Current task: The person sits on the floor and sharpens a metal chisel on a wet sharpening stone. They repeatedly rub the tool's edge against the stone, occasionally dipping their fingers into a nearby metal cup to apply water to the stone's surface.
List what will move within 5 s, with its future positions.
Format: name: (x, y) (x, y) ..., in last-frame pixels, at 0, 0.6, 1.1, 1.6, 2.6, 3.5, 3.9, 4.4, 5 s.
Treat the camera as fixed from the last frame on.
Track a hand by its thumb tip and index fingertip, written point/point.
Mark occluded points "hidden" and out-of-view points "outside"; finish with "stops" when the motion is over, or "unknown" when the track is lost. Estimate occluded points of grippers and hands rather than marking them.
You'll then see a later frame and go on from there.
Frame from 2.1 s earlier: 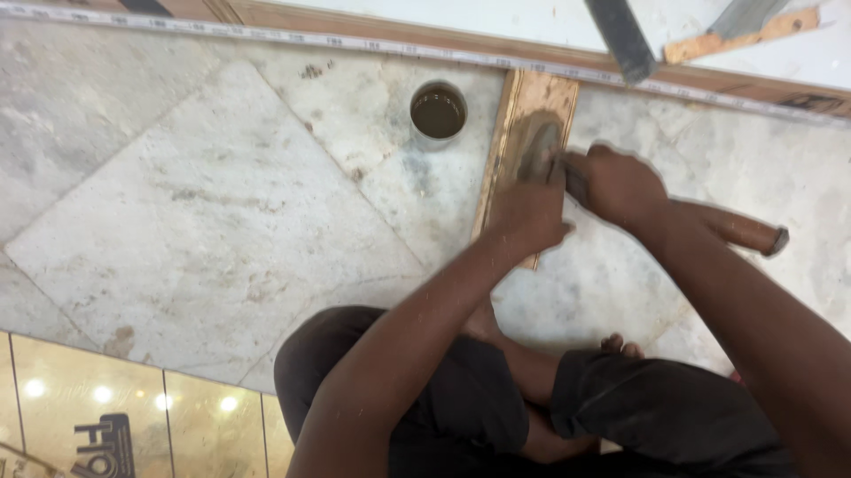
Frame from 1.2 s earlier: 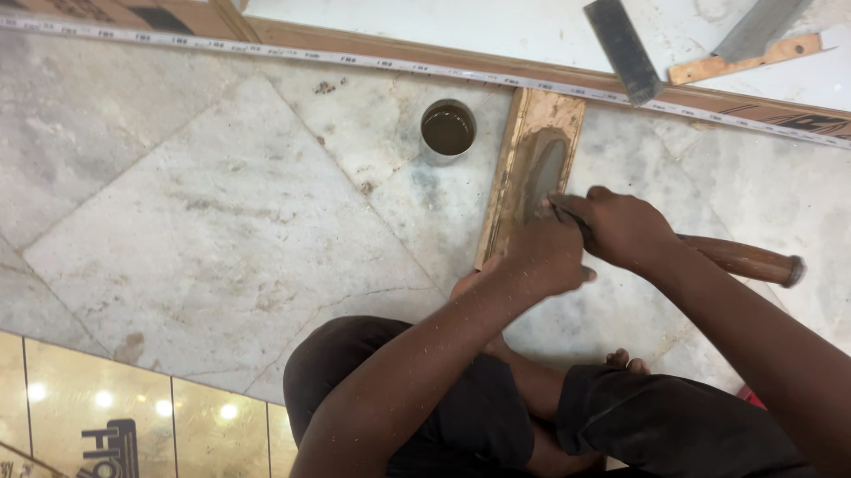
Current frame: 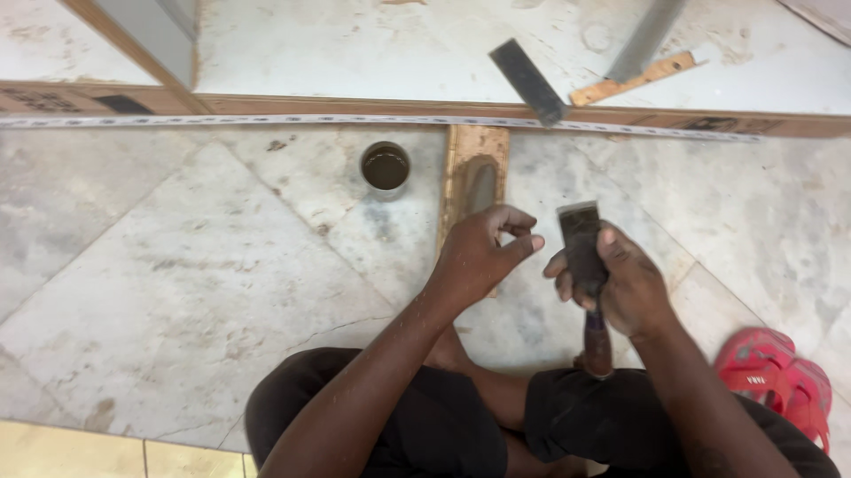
wide metal chisel with brown wooden handle: (589, 288) (578, 297) (577, 303) (579, 302) (581, 297) (583, 295) (584, 294) (583, 292) (586, 286)
left hand: (539, 241)/(529, 222) (544, 265)/(547, 262) (554, 286)/(570, 252) (554, 284)/(572, 245) (544, 281)/(567, 247) (541, 276)/(562, 250) (542, 277)/(556, 247) (541, 276)/(553, 246) (505, 244)/(515, 218)
right hand: (613, 226)/(569, 237) (599, 250)/(552, 255) (594, 262)/(545, 271) (595, 259)/(550, 266) (605, 257)/(556, 263) (609, 256)/(560, 262) (610, 255)/(562, 261) (609, 253)/(561, 258) (618, 238)/(580, 248)

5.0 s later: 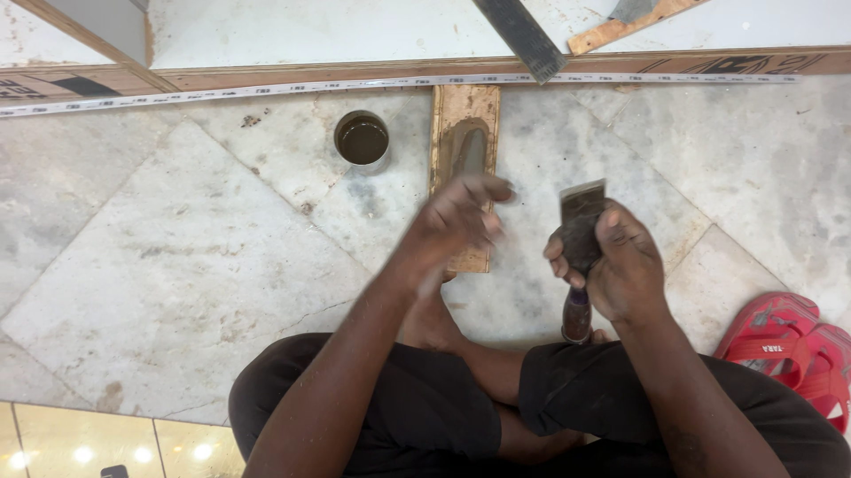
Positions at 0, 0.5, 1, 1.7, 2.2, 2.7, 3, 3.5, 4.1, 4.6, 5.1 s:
wide metal chisel with brown wooden handle: (580, 263) (588, 257) (592, 257) (588, 258) (585, 257) (587, 259) (582, 263) (575, 304) (579, 299) (588, 298) (605, 305)
left hand: (489, 220)/(502, 189) (428, 189)/(434, 155) (427, 188)/(435, 160) (426, 185)/(434, 163) (426, 189)/(432, 172) (479, 194)/(475, 186) (546, 234)/(547, 207) (558, 231)/(554, 227) (593, 246)/(590, 161) (598, 253)/(600, 169) (609, 268)/(630, 186)
right hand: (616, 209)/(574, 220) (626, 199)/(582, 207) (627, 197)/(584, 206) (621, 197)/(579, 208) (614, 196)/(575, 208) (621, 193)/(578, 206) (628, 203)/(575, 206) (643, 239)/(572, 217) (642, 250)/(605, 213) (627, 263)/(609, 222) (629, 264)/(624, 222)

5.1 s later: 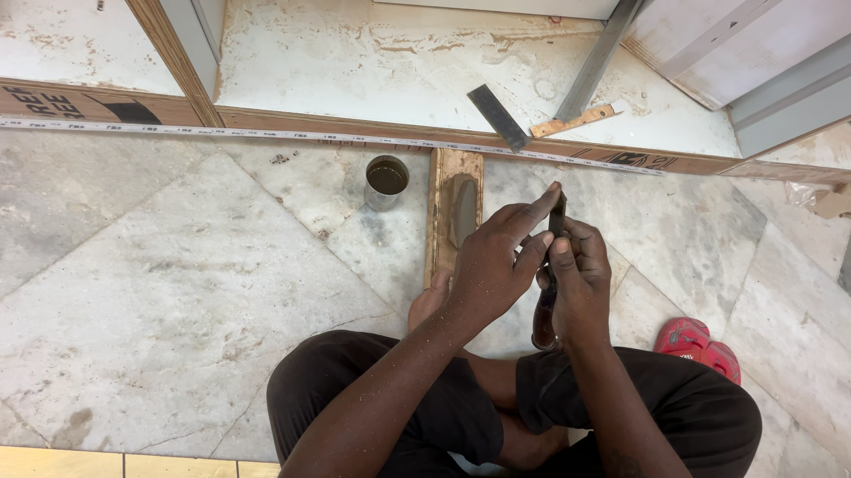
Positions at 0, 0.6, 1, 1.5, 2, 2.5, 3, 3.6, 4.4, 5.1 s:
wide metal chisel with brown wooden handle: (551, 271) (563, 267) (581, 264) (579, 262) (575, 264) (564, 266) (555, 267) (553, 267) (556, 268) (561, 284)
left hand: (550, 239)/(554, 188) (556, 240)/(557, 190) (545, 236)/(541, 189) (546, 238)/(546, 195) (547, 244)/(540, 191) (555, 257)/(531, 189) (559, 256)/(533, 189) (561, 258)/(537, 192) (567, 266)/(553, 201) (468, 221)/(463, 189)
right hand: (560, 239)/(551, 224) (558, 237)/(567, 217) (552, 233)/(598, 211) (547, 236)/(590, 214) (542, 237)/(589, 217) (544, 239)/(578, 224) (532, 246)/(565, 230) (536, 243)/(564, 232) (536, 247)/(567, 234) (547, 246)/(576, 234)

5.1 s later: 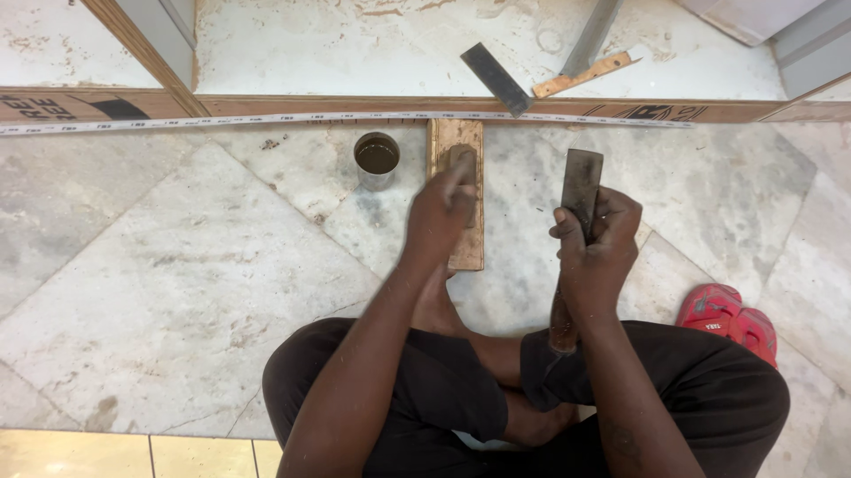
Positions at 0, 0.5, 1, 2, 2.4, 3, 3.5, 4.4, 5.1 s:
wide metal chisel with brown wooden handle: (573, 252) (574, 253) (564, 254) (559, 259) (554, 256) (465, 209) (442, 192) (423, 127) (444, 158)
left hand: (472, 186)/(468, 151) (416, 205)/(418, 180) (416, 208)/(423, 188) (417, 219)/(422, 188) (420, 220)/(422, 212) (339, 137)/(359, 138) (352, 170)/(330, 147) (334, 165)/(331, 154) (336, 166)/(336, 155)
right hand: (559, 211)/(592, 196) (558, 214)/(592, 198) (548, 215)/(578, 200) (543, 220)/(567, 197) (532, 214)/(554, 190) (446, 167)/(432, 161) (417, 137)/(406, 151) (375, 164)/(371, 159) (387, 174)/(380, 152)

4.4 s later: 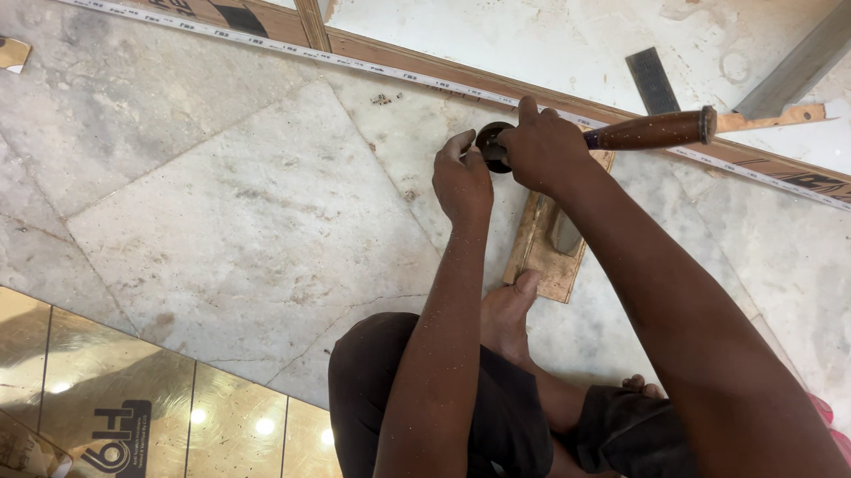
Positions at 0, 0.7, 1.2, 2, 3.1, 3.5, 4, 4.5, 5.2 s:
wide metal chisel with brown wooden handle: (592, 139) (605, 187) (713, 278) (705, 295) (664, 314) (687, 339) (690, 345) (667, 306) (693, 260)
left hand: (471, 149)/(470, 134) (473, 151)/(476, 137) (578, 199)/(580, 181) (564, 224)/(565, 216) (662, 261)/(643, 258) (698, 299)/(661, 274) (700, 321)/(665, 282) (638, 252)/(604, 242) (573, 261)/(589, 234)
right hand: (517, 162)/(513, 154) (529, 182)/(531, 153) (630, 236)/(651, 193) (650, 252)/(638, 216) (708, 263)/(656, 254) (737, 301)/(678, 290) (744, 318)/(675, 299) (682, 264)/(647, 243) (601, 240)/(599, 218)

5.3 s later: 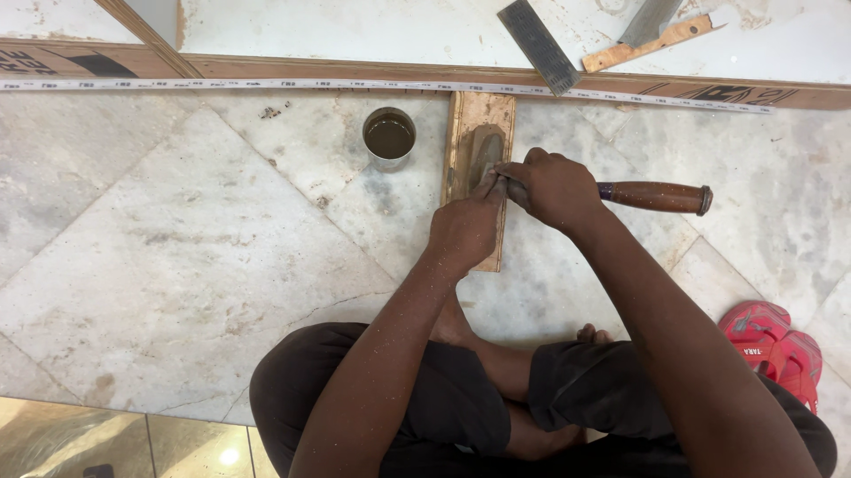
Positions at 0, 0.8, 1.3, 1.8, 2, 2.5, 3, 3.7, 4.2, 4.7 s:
wide metal chisel with brown wooden handle: (596, 190) (590, 223) (586, 196) (590, 189) (589, 225) (590, 194) (594, 190) (596, 189) (588, 209) (586, 248)
left hand: (481, 217)/(499, 180) (470, 241)/(491, 202) (490, 227)/(491, 178) (502, 230)/(496, 181) (489, 259)/(491, 197) (497, 228)/(493, 174) (503, 236)/(497, 177) (503, 236)/(495, 177) (505, 255)/(496, 191) (496, 287)/(494, 205)
right hand: (508, 190)/(500, 172) (506, 211)/(505, 197) (506, 186)/(498, 169) (507, 185)/(499, 167) (504, 212)/(498, 191) (507, 181)/(504, 162) (514, 179)/(507, 162) (515, 179)/(510, 163) (514, 195)/(512, 190) (507, 222)/(499, 205)

